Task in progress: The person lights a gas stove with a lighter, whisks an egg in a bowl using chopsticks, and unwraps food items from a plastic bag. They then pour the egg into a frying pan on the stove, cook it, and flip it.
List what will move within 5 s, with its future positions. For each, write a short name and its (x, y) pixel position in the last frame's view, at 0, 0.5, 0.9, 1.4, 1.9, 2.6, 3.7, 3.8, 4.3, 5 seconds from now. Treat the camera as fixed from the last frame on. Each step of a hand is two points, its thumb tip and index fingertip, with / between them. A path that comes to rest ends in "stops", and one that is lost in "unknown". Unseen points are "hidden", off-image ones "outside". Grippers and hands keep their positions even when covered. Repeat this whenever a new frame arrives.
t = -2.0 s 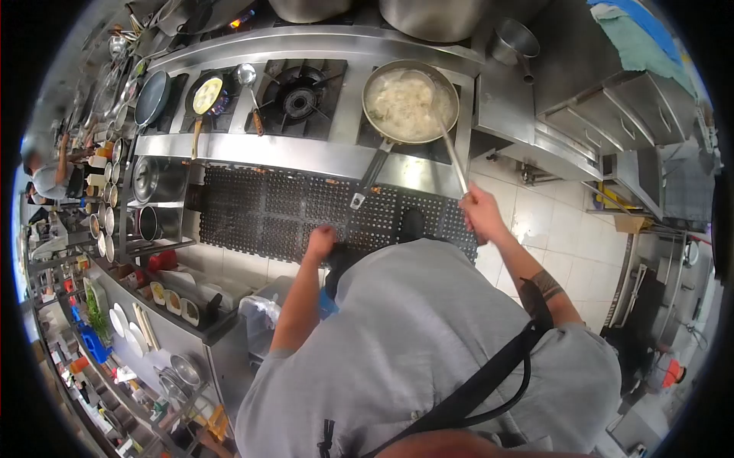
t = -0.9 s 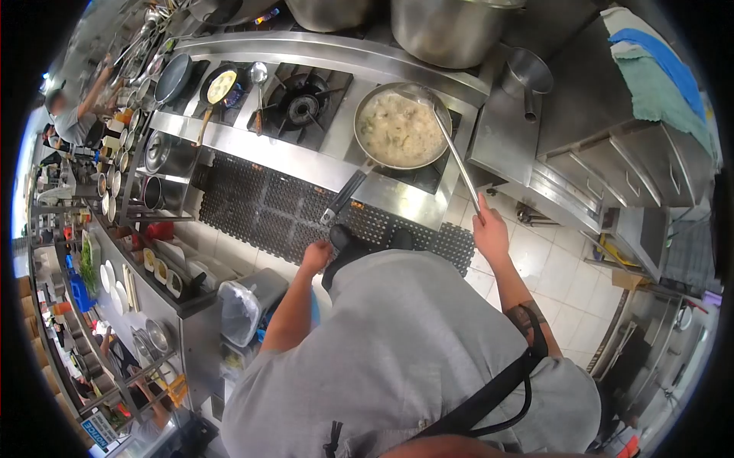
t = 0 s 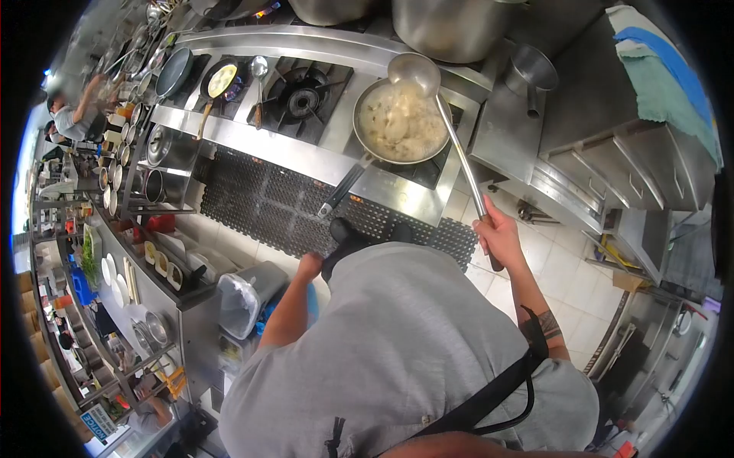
long steel ladle: (451, 133) (442, 138) (444, 135) (431, 166) (448, 135) (419, 150) (350, 136) (350, 136) hidden hidden
left hand: (322, 259)/(322, 261) (319, 249)/(317, 252) (311, 261)/(311, 263) (317, 263)/(316, 264) (314, 266)/(312, 267) (299, 287)/(297, 286) (253, 301)/(258, 304) (242, 294)/(247, 297) (195, 262)/(200, 263) (184, 264)/(195, 262)
right hand: (476, 225)/(481, 196) (467, 215)/(470, 203) (468, 207)/(470, 180) (454, 225)/(446, 201) (468, 213)/(469, 182) (432, 189)/(440, 164) (214, 220)/(213, 212) (202, 208)/(201, 203) (184, 176)/(185, 175) (164, 197)/(167, 194)

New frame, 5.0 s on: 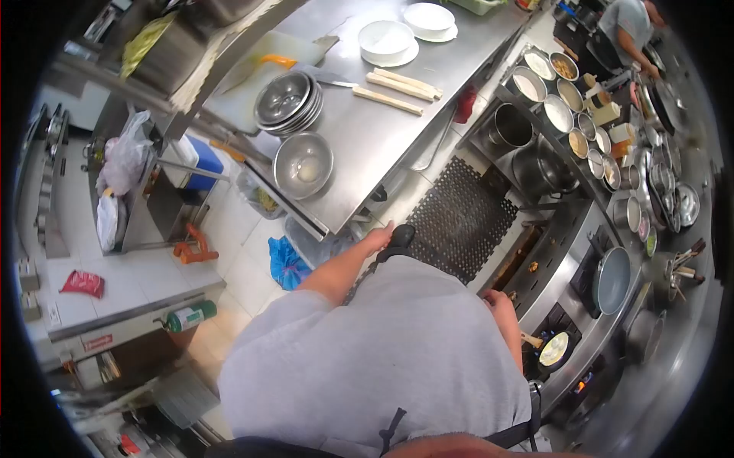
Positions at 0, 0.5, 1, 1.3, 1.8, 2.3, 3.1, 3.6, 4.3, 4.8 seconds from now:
left hand: (393, 224)/(391, 242) (410, 217)/(401, 221) (423, 203)/(415, 201) (419, 212)/(410, 209) (401, 216)/(397, 212) (426, 199)/(419, 202) (485, 144)/(477, 144) (554, 127)/(555, 132) (603, 124)/(603, 129) (509, 157)/(503, 159)
right hand: (485, 303)/(488, 293) (486, 312)/(489, 310) (456, 338)/(458, 339) (477, 322)/(473, 323) (469, 328)/(465, 327) (464, 315)/(462, 318) (527, 249)/(525, 247) (530, 253)/(526, 252) (527, 239)/(521, 246) (528, 271)/(522, 274)

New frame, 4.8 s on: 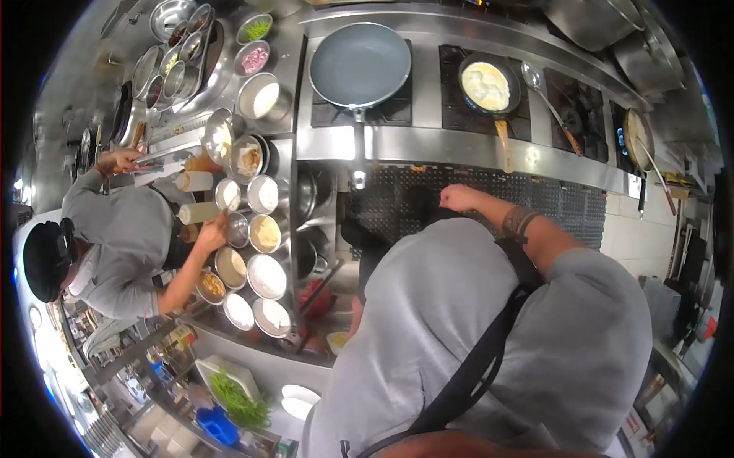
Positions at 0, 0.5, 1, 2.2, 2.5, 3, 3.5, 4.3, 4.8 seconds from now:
small black frying pan with wooden handle: (489, 88) (488, 88) (496, 104) (484, 171) (464, 193) (461, 210) (480, 207) (475, 211) hidden
omelette: (485, 86) (485, 86) (493, 105) (486, 174) (468, 194) (464, 212) (484, 211) (479, 213) hidden
left hand: (352, 292)/(356, 290) (417, 310)/(419, 309) (493, 326)/(491, 325) (543, 314)/(539, 314) (533, 325)/(532, 323) (518, 325)/(517, 326) (527, 321)/(526, 319) (536, 317)/(532, 312) (529, 313)/(526, 310)
right hand: (442, 205)/(447, 206) (499, 142)/(503, 144) (537, 163)/(542, 167) (552, 208)/(554, 207) (542, 225)/(545, 222) (546, 235)/(547, 234) (561, 236)/(565, 237) (546, 225)/(553, 224) unknown

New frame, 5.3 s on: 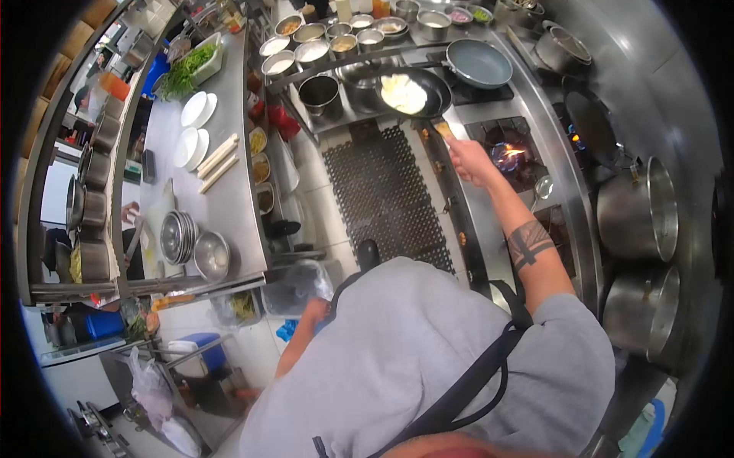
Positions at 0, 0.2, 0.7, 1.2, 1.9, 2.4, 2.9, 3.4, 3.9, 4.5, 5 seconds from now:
small black frying pan with wooden handle: (414, 95) (407, 67) (400, 64) (407, 128) (517, 151) stops
omelette: (404, 94) (395, 67) (389, 59) (407, 127) (516, 148) stops
left hand: (330, 309)/(330, 308) (326, 312)/(328, 309) (331, 303)/(334, 298) (328, 318)/(329, 317) (331, 289)/(331, 290) (324, 295)/(324, 297) (327, 273)/(327, 277) (313, 265)/(315, 263) (333, 210)/(334, 216) (323, 225)/(321, 228) (339, 221)/(337, 222)
right hand: (448, 137)/(454, 156) (453, 122)/(462, 141) (441, 112)/(448, 132) (432, 184)/(438, 200) (489, 184)/(489, 191) (445, 214)/(445, 236) (443, 219)/(450, 233) (433, 258)/(438, 266) (450, 227)/(455, 230) (467, 223)/(467, 231) (471, 230)/(470, 239)

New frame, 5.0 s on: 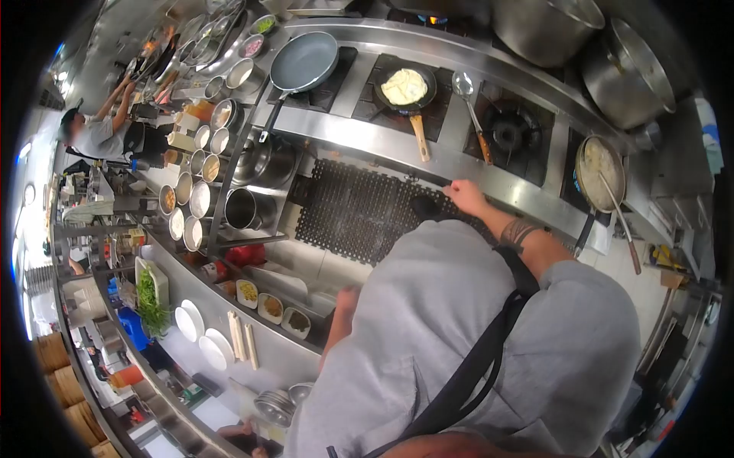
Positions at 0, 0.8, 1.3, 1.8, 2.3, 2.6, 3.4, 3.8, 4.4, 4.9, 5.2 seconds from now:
steel mixing bowl: (273, 410) (273, 410) (273, 410) (273, 410) (273, 410) (273, 411) (234, 401) (242, 382) (299, 398) (313, 400) (313, 400)
left hand: (356, 287)/(356, 287) (396, 310)/(399, 313) (415, 316)/(415, 320) (404, 325)/(406, 326) (296, 378)/(292, 375) (277, 410)/(273, 414) (244, 413)/(242, 415) (251, 384)/(250, 382) (307, 394)/(301, 395) (328, 329)/(321, 326) (379, 305)/(377, 301)
right hand: (445, 188)/(453, 194) (407, 143)/(418, 151) (406, 137)/(415, 142) (426, 177)/(434, 183) (413, 234)/(418, 231) (414, 227)/(420, 224) (431, 213)/(435, 212) (442, 210)/(448, 210) (431, 216)/(436, 214) (433, 159)/(441, 164) (424, 139)/(429, 149)

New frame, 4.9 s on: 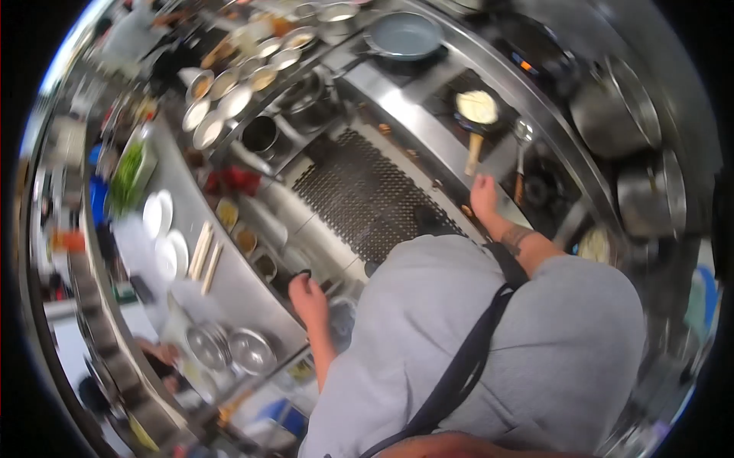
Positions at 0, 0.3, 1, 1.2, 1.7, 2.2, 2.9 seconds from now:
small black frying pan with wooden handle: (477, 111) (477, 111) (319, 178) (217, 284) (182, 348) (319, 193) (382, 139)
omelette: (476, 106) (476, 106) (312, 184) (214, 284) (211, 347) (211, 347) hidden
left hand: (313, 281)/(306, 276) (365, 282)/(363, 277) (377, 325)/(377, 328) (393, 343)/(395, 345) (392, 360)/(395, 359) (376, 344)/(374, 340) (360, 278)/(363, 278)
right hand: (479, 175)/(481, 182) (478, 155)/(476, 165) (371, 201)/(384, 205) (270, 280)/(281, 275) (207, 321)/(206, 310) (354, 231)/(363, 228) (371, 146)/(371, 149)

